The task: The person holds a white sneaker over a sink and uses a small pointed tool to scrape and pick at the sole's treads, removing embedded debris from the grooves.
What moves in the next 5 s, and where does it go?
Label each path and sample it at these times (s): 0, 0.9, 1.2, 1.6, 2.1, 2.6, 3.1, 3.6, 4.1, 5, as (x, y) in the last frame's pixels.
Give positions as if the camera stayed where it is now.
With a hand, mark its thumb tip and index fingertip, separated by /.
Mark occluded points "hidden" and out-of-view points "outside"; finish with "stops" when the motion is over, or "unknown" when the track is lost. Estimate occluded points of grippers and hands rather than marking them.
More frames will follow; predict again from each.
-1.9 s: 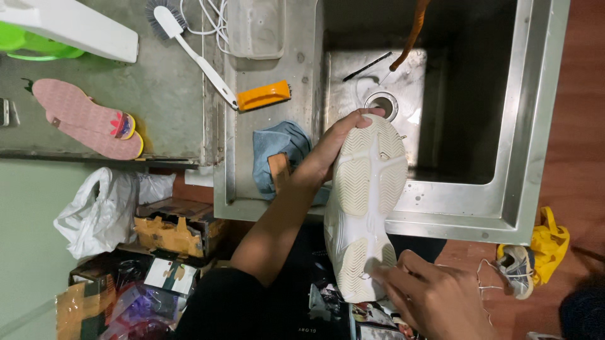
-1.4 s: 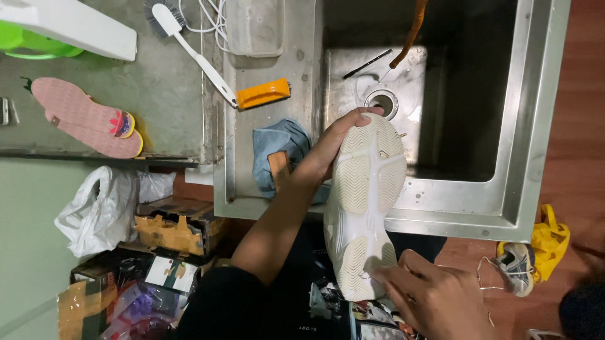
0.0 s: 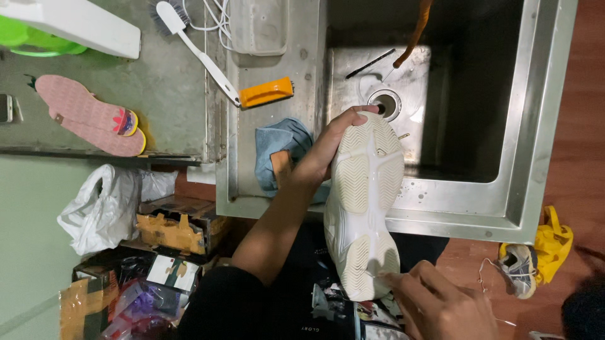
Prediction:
thin metal wire pick: (375, 275) (366, 273) (361, 272) (358, 270) (362, 275) (378, 275) (364, 274) (363, 272) (391, 266) (376, 260)
left hand: (364, 119)/(379, 112) (368, 121)/(383, 113) (368, 120)/(382, 110) (366, 120)/(380, 110) (368, 124)/(385, 115) (372, 125)/(390, 117) (375, 123)/(392, 115) (374, 123)/(391, 114) (374, 124)/(392, 118) (378, 125)/(396, 116)
right hand: (401, 288)/(388, 277) (378, 281)/(376, 273) (380, 288)/(378, 277) (384, 282)/(364, 267) (382, 290)/(380, 278) (402, 278)/(394, 275) (385, 284)/(372, 270) (395, 281)/(374, 267) (413, 271)/(398, 258) (400, 273)/(385, 251)

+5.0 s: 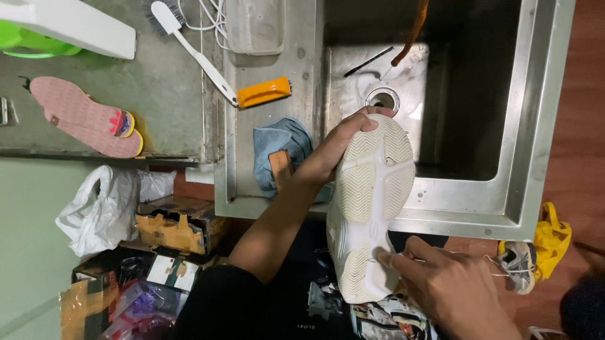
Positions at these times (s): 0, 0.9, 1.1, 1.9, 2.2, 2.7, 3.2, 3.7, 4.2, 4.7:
thin metal wire pick: (376, 260) (384, 274) (381, 268) (370, 263) (378, 255) (445, 238) (385, 257) (386, 251) (388, 255) (385, 252)
left hand: (376, 125)/(393, 115) (375, 127)/(393, 116) (373, 124)/(389, 115) (370, 122)/(386, 113) (367, 121)/(381, 113) (359, 126)/(379, 112) (364, 132)/(387, 115) (370, 128)/(392, 113) (363, 128)/(384, 110) (365, 128)/(387, 112)
right hand: (400, 273)/(385, 251) (426, 278)/(403, 274) (403, 281)/(398, 265) (390, 278)/(390, 264) (396, 278)/(379, 243) (464, 244)/(457, 238) (412, 266)/(404, 257) (419, 254)/(398, 247) (413, 267)/(411, 258) (418, 256)/(397, 248)

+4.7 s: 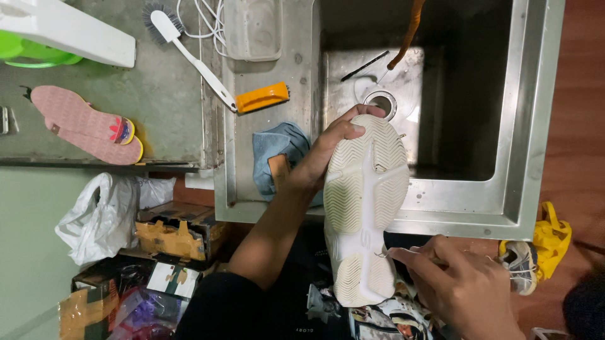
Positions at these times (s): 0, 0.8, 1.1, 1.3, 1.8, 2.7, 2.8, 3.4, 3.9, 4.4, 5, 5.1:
white sneaker: (365, 211) (364, 212) (361, 213) (361, 212) (365, 209) (360, 213) (362, 212) (358, 215) (374, 230) (378, 235) (390, 244) (390, 245)
thin metal wire pick: (384, 253) (383, 255) (427, 232) (388, 255) (383, 252) (381, 256) (382, 254) (397, 244) (409, 224) (447, 221) (453, 214) (454, 216)
left hand: (362, 131)/(383, 115) (363, 133)/(382, 117) (358, 132)/(379, 117) (358, 130)/(379, 116) (361, 130)/(382, 113) (357, 134)/(378, 117) (359, 133)/(378, 117) (353, 137)/(375, 119) (375, 164)/(400, 139) (375, 174)/(401, 147) (391, 193)/(416, 165) (391, 196)/(418, 167)
right hand: (416, 257)/(396, 249) (408, 265)/(396, 253) (457, 238)/(445, 228) (414, 263)/(401, 250) (408, 260)/(396, 248) (404, 268)/(391, 252) (402, 262)/(393, 249) (422, 252)/(410, 239) (435, 237)/(428, 224) (487, 235)/(469, 213) (492, 210)/(470, 212) (496, 209)/(470, 217)

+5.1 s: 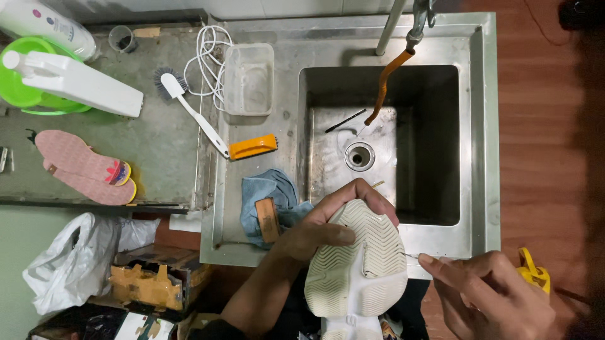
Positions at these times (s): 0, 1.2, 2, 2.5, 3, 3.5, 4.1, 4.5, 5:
white sneaker: (355, 280) (362, 284) (367, 287) (371, 288) (371, 289) (362, 289) (365, 292) (354, 288) (364, 292)
thin metal wire pick: (412, 256) (415, 258) (416, 267) (422, 263) (421, 262) (445, 263) (411, 266) (418, 251) (411, 271)
left hand: (354, 237)/(379, 213) (362, 240)/(385, 215) (369, 247)/(389, 219) (374, 247)/(393, 221) (376, 251)/(395, 223) (356, 246)/(377, 220) (358, 253)/(382, 224) (349, 259)/(367, 229) (361, 249)/(384, 221)
right hand: (445, 250)/(424, 256) (454, 263)/(426, 262) (472, 259)/(433, 260) (473, 255)/(437, 257) (453, 267)/(435, 256) (457, 266)/(459, 262) (443, 270)/(425, 265) (435, 262)/(426, 250) (447, 280)/(425, 267)

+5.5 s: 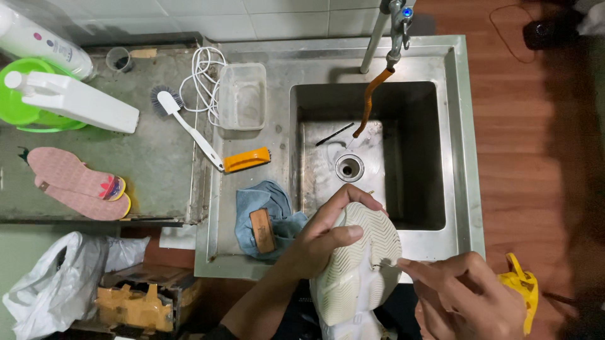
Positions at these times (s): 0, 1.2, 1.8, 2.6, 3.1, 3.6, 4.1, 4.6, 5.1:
white sneaker: (354, 278) (355, 274) (351, 268) (351, 268) (355, 269) (354, 268) (356, 267) (353, 258) (352, 267)
thin metal wire pick: (392, 264) (386, 251) (393, 251) (391, 244) (388, 246) (390, 237) (391, 231) (418, 209) (412, 259)
left hand: (358, 231)/(377, 211) (358, 228)/(379, 206) (316, 210)/(381, 211) (330, 217)/(387, 213) (339, 218)/(394, 217) (343, 210)/(403, 211) (344, 212)/(410, 212) (360, 226)/(396, 204) (346, 257)/(382, 223)
right hand: (422, 261)/(401, 259) (416, 253)/(398, 246) (441, 249)/(405, 249) (452, 242)/(408, 231) (409, 285)/(395, 233) (424, 234)/(400, 226) (420, 261)/(402, 222) (454, 202)/(433, 198) (452, 259)/(421, 252)

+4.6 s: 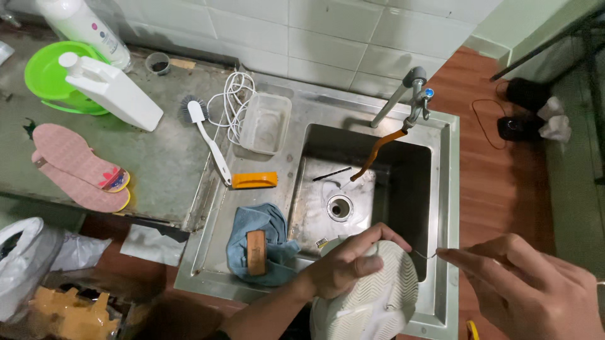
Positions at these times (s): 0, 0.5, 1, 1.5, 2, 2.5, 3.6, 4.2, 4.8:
white sneaker: (366, 293) (369, 300) (373, 305) (364, 297) (368, 301) (364, 300) (358, 291) (361, 297) (363, 298)
thin metal wire pick: (430, 257) (421, 302) (418, 305) (417, 295) (408, 295) (420, 295) (411, 280) (399, 280) (400, 280)
left hand: (380, 263)/(406, 250) (369, 289)/(396, 264) (375, 293)/(400, 270) (364, 278)/(384, 255) (370, 283)/(390, 259) (364, 279)/(385, 254) (355, 271)/(377, 246) (360, 275)/(381, 252) (362, 276)/(385, 253)
right hand: (461, 256)/(445, 250) (458, 306)/(429, 296) (488, 305)/(429, 290) (472, 298)/(431, 291) (480, 308)/(422, 287) (471, 294)/(434, 289) (457, 288)/(424, 277) (437, 293)/(413, 282) (443, 286)/(415, 280)

